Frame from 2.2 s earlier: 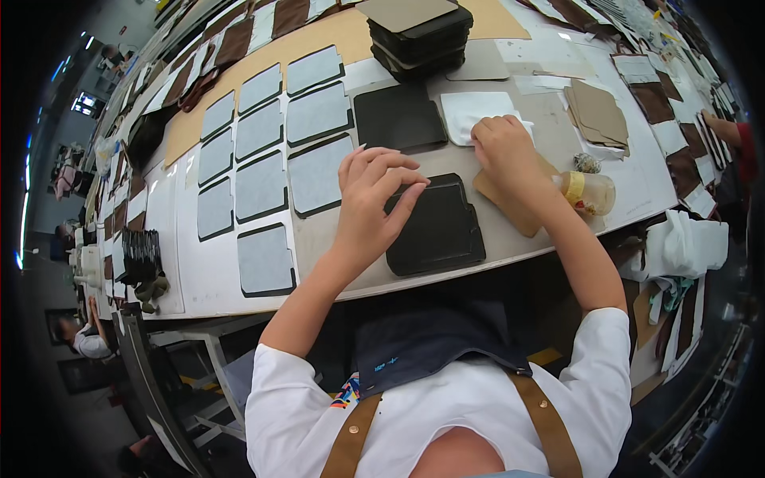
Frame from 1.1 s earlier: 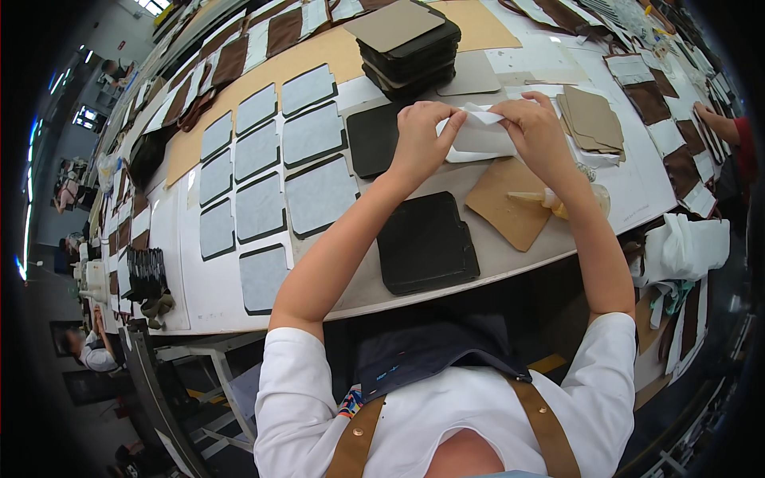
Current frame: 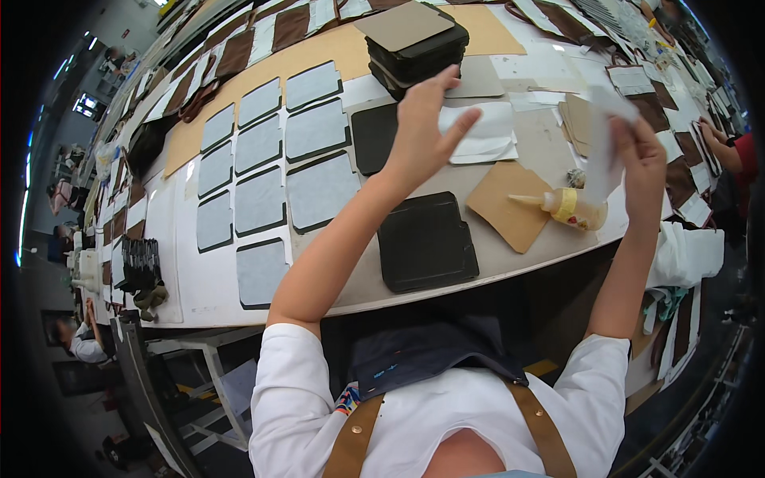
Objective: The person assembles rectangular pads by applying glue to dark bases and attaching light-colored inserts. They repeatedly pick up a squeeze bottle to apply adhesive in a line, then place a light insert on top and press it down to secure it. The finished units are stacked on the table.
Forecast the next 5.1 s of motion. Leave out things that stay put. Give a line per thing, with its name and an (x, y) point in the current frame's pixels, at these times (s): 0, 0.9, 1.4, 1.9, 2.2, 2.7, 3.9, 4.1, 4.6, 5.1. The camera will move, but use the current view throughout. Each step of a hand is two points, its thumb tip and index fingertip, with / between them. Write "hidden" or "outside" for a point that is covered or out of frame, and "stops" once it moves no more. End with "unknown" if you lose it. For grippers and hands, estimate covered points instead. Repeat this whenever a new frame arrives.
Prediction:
light grey insert sheet: (605, 143) (433, 228) (441, 242) (427, 240) (425, 240) stops
left hand: (475, 117)/(453, 72) (394, 211)/(402, 208) (409, 260)/(410, 232) (398, 256)/(392, 234) (398, 256)/(392, 236) (398, 257)/(391, 233) (392, 260)/(388, 237) (381, 254)/(381, 235) (377, 251)/(373, 226) (391, 259)/(388, 228)
right hand: (612, 122)/(601, 114) (471, 218)/(470, 214) (478, 229)/(475, 221) (463, 226)/(464, 221) (461, 224)/(464, 221) (459, 230)/(452, 209) (458, 235)/(456, 217) (459, 236)/(458, 217) (466, 229)/(463, 202) (461, 251)/(454, 217)

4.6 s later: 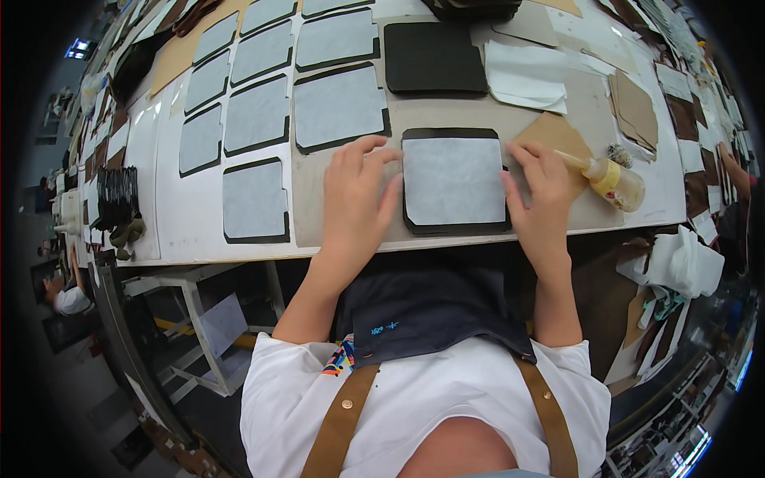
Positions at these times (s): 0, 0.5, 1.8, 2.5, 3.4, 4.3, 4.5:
light grey insert sheet: (453, 180) (453, 180) (453, 180) (453, 180) (455, 179) (195, 214) (194, 214)
dark rectangular base: (454, 179) (454, 179) (454, 179) (454, 179) (456, 178) (197, 216) (195, 216)
left hand: (398, 183)/(399, 153) (411, 195)/(414, 157) (409, 215)/(412, 202) (408, 187)/(412, 170) (403, 181)/(405, 163) (175, 207)/(179, 208) (174, 210)/(174, 210)
right hand: (504, 176)/(508, 146) (492, 199)/(492, 160) (482, 216)/(496, 173) (483, 148)/(480, 136) (483, 141)/(487, 134) (578, 164)/(573, 156) (622, 173)/(627, 160)

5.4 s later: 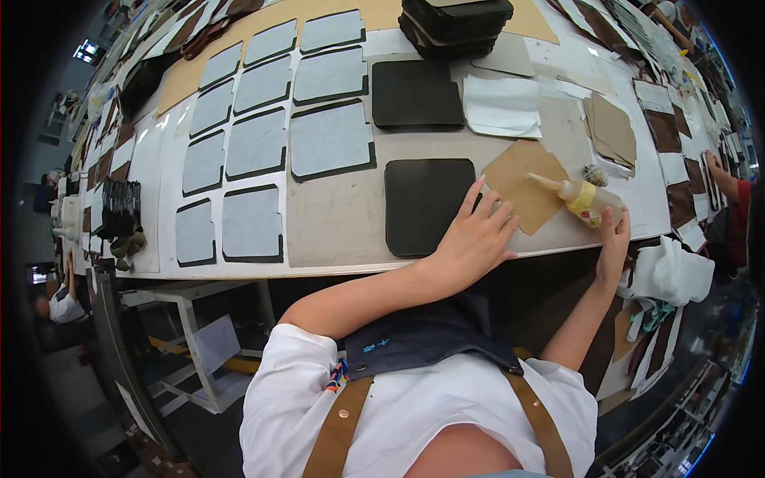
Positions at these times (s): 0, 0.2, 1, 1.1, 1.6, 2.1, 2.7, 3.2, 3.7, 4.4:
glue squeeze bottle with yellow tape: (592, 202) (623, 203) (543, 212) (544, 212) (540, 214) (510, 216) (445, 211) (468, 165) (457, 169) (570, 162)
left hand: (510, 254)/(513, 218) (511, 254)/(513, 219) (353, 196)/(344, 217) (353, 195)/(344, 216) (355, 196)/(347, 207) stops
right hand: (609, 206)/(608, 198) (644, 220)/(638, 208) (541, 221)/(584, 193) (541, 222)/(585, 196) (536, 224)/(582, 196) (499, 229)/(551, 197) (438, 232)/(489, 185) (486, 182)/(510, 118) (479, 187)/(491, 120) (617, 166)/(570, 130)

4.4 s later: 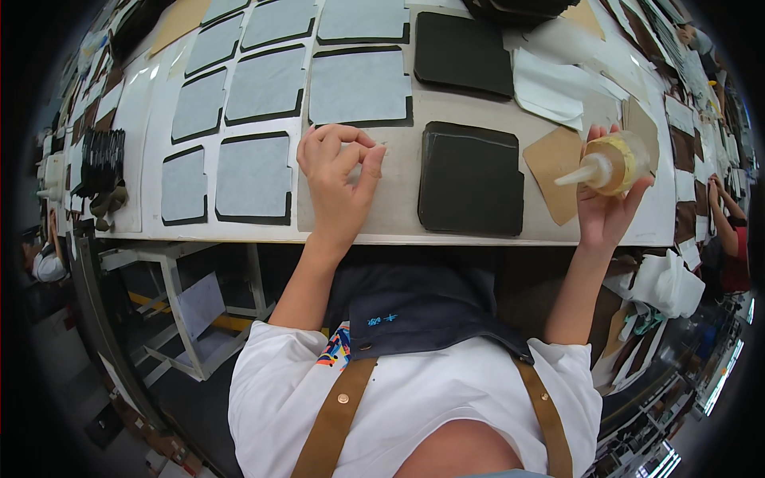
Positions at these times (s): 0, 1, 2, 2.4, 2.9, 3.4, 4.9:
glue squeeze bottle with yellow tape: (613, 164) (610, 167) (609, 214) (607, 211) (604, 244) (575, 294) (631, 220)
left hand: (384, 152)/(371, 169) (374, 149)/(362, 171) (373, 147)/(360, 170) (372, 147)/(360, 170) (370, 146)/(357, 170) (368, 144)/(356, 168) (372, 148)/(360, 173)
right hand: (655, 180)/(612, 130) (621, 185)/(626, 128) (615, 248)/(636, 172) (612, 249)/(631, 169) (618, 275)/(630, 203) (562, 320)/(615, 287) (648, 242)/(643, 222)

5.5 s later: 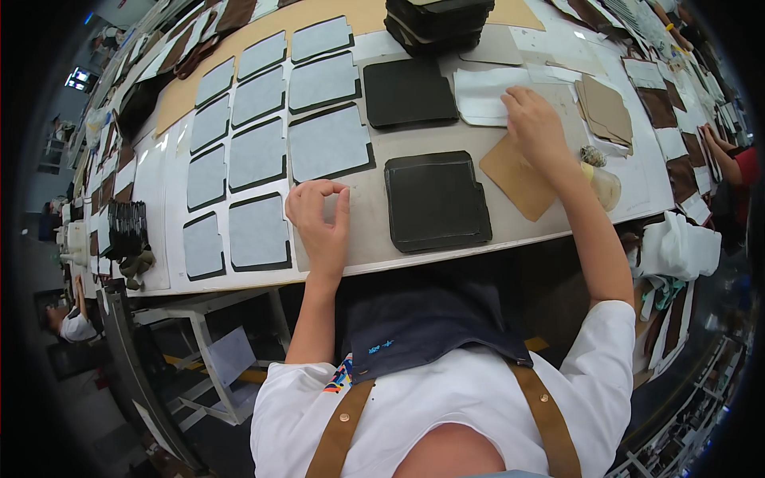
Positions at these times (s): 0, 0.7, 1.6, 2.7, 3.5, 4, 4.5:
light grey insert sheet: (493, 96) (555, 68) (437, 205) stops
left hand: (346, 192)/(340, 192) (398, 218)/(403, 197) (388, 213)/(405, 193) (401, 224)/(402, 195) stops
right hand: (510, 111)/(505, 100) (545, 87)/(555, 82) (480, 210)/(475, 194) (471, 190)/(480, 190) (469, 187)/(478, 184) (469, 189)/(469, 176) (467, 188)/(468, 175)

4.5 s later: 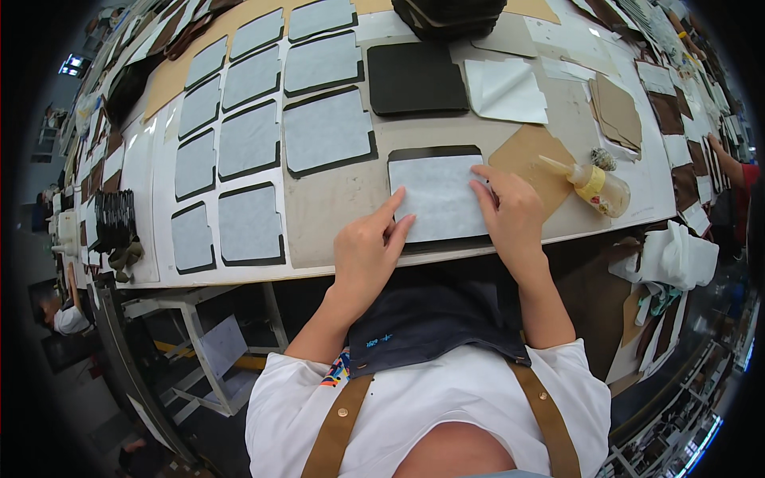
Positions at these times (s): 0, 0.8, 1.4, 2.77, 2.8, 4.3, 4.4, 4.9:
left hand: (409, 220)/(402, 190) (396, 203)/(397, 174) (408, 205)/(411, 180) (413, 259)/(427, 219) (411, 258)/(425, 219) (419, 234)/(406, 175) (419, 224)/(404, 168) (427, 288)/(433, 241)
right hand: (476, 184)/(477, 170) (477, 191)/(482, 172) (462, 194)/(449, 173) (495, 220)/(486, 195) (496, 220)/(486, 196) (459, 234)/(479, 163) (451, 233)/(473, 161) (443, 292)/(447, 228)

